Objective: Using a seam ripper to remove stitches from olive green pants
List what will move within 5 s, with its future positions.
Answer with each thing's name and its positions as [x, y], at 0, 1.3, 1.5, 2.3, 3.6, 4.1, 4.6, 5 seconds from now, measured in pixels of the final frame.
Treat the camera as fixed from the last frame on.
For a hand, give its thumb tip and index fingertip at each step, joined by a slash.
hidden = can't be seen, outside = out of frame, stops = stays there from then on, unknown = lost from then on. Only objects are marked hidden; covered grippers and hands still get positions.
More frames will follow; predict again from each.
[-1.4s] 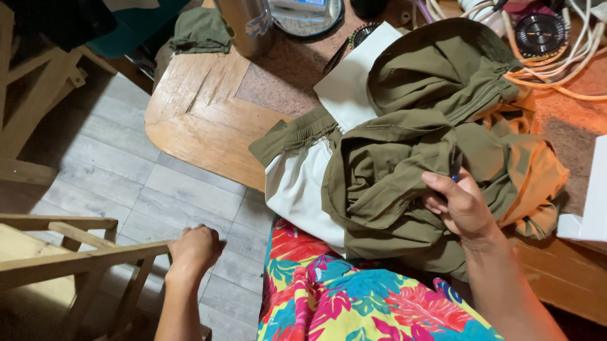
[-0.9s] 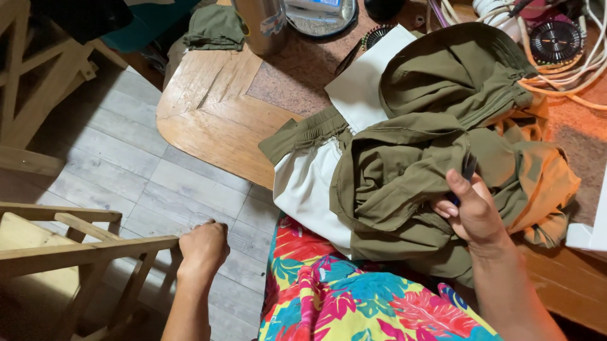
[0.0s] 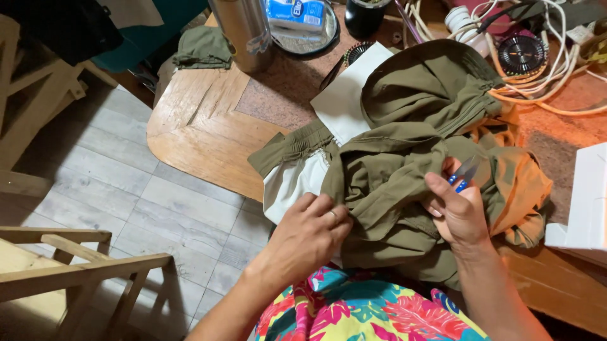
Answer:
olive green pants: [413, 166] [396, 174] [397, 173] [406, 174] [413, 173] [415, 175] [413, 174] [412, 169]
blue-handled thread snips: [461, 177] [464, 135] [449, 140] [481, 143] stops
left hand: [348, 227]/[343, 227] [295, 175]/[294, 178] [276, 148]/[274, 147] [377, 173]/[388, 164] [415, 149]/[412, 130] [407, 137]/[401, 132] [320, 148]/[318, 147] [217, 240]/[195, 246]
right hand: [431, 177]/[438, 172] [435, 146]/[431, 142] [426, 146]/[422, 142] [429, 144]/[439, 135] [475, 117]/[453, 118] [476, 119]/[457, 120] [477, 120]/[458, 120] [481, 115]/[459, 111]

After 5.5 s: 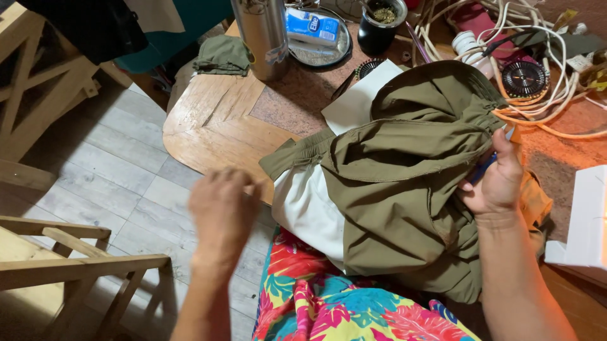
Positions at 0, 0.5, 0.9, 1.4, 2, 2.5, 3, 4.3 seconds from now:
olive green pants: [415, 180] [432, 180] [426, 181] [421, 181] [419, 178] [415, 177] [417, 149] [407, 169]
blue-handled thread snips: [491, 159] [488, 161] [486, 160] [483, 157] [483, 158] [469, 166] [399, 158] [367, 224]
left hand: [266, 178]/[251, 189] [435, 183]/[424, 163] [406, 147]/[403, 148] [331, 192]/[326, 202] [331, 216]/[333, 195] [331, 219]/[331, 216] [345, 224]/[346, 220] [340, 213]/[339, 210]
right hand: [496, 130]/[469, 123] [500, 130]/[468, 126] [497, 133]/[465, 133] [489, 133]/[461, 133] [490, 134]/[465, 137] [467, 141]/[448, 149] [381, 147]/[366, 149] [355, 228]/[365, 211]

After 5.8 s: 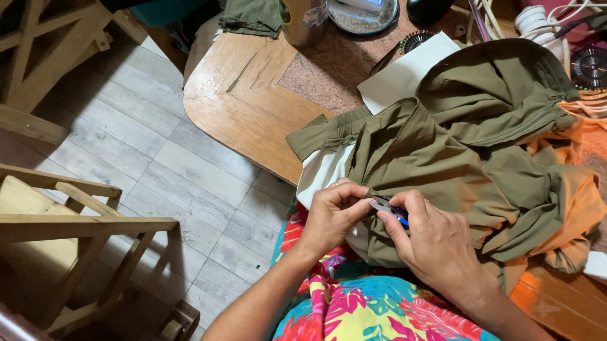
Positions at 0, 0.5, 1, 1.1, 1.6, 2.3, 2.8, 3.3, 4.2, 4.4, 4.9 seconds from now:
blue-handled thread snips: [394, 213] [394, 213] [394, 212] [394, 212] [394, 210] [397, 209] [397, 210] [393, 211] [396, 210] [397, 210] [399, 197]
right hand: [384, 216]/[400, 204] [384, 215]/[401, 204] [383, 216]/[399, 204] [383, 216]/[399, 204] [382, 212]/[393, 198] [385, 206]/[390, 197] [385, 212]/[393, 196] [383, 214]/[397, 200] [382, 206]/[392, 197] [381, 206]/[391, 196] [382, 205]/[397, 174]

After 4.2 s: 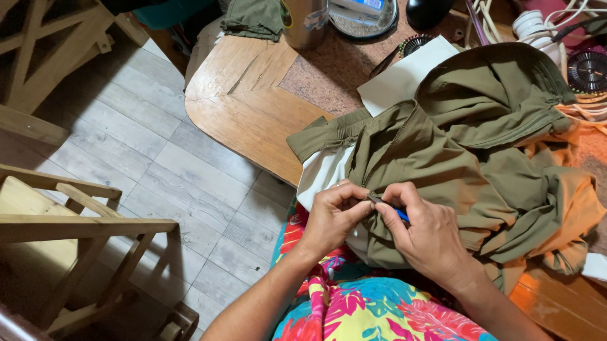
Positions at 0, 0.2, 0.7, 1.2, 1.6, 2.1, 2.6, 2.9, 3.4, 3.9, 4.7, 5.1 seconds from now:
blue-handled thread snips: [395, 211] [396, 211] [397, 198] [386, 193] [400, 178] [410, 212] [407, 209] [407, 209] [411, 209] [410, 210] [398, 189] [401, 183]
right hand: [380, 207]/[390, 198] [379, 207]/[389, 197] [381, 206]/[395, 176] [383, 200]/[388, 176] [381, 187]/[392, 164] [394, 211]/[401, 203] [390, 205]/[397, 198] [390, 200]/[395, 196] [391, 198]/[395, 197] [390, 200]/[396, 196] [380, 194]/[382, 190] [381, 188]/[380, 196]

